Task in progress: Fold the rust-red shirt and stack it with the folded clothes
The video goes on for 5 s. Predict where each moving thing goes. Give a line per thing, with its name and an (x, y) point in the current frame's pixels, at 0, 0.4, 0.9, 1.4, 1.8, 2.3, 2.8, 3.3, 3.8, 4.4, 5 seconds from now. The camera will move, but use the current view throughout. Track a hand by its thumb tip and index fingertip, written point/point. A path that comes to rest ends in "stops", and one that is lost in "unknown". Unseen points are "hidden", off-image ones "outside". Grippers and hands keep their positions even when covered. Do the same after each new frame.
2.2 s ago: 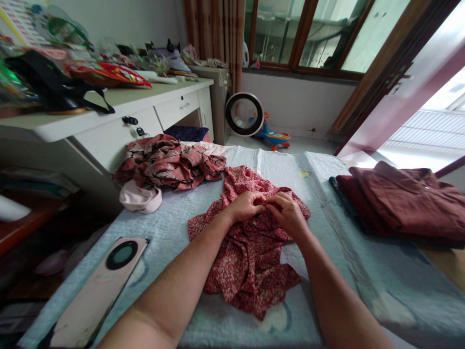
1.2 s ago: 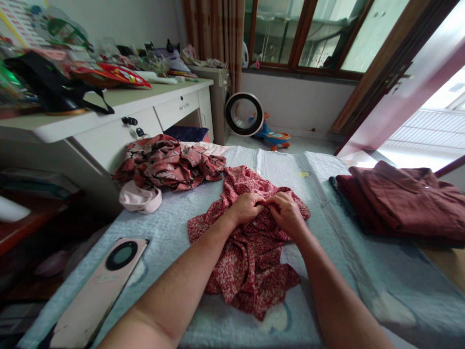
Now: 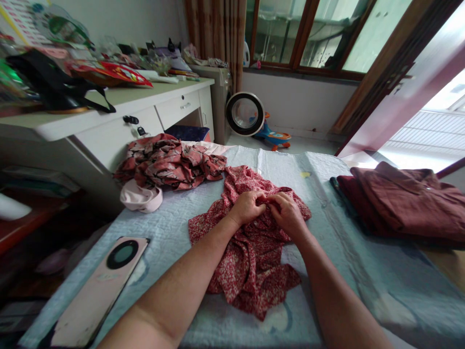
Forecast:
right hand: (271, 204)/(265, 202) (271, 204)/(265, 202) (272, 206)/(264, 204) (273, 207)/(267, 208) (272, 206)/(266, 207) (270, 207)/(266, 205) (269, 207)/(265, 207) (270, 210)/(267, 209) (272, 210)/(271, 212) stops

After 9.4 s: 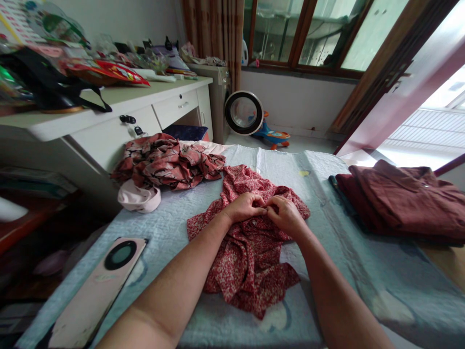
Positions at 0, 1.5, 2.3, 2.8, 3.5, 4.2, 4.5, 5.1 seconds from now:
left hand: (268, 212)/(266, 211) (269, 217)/(261, 215) (268, 214)/(264, 213) (264, 199)/(263, 205) stops

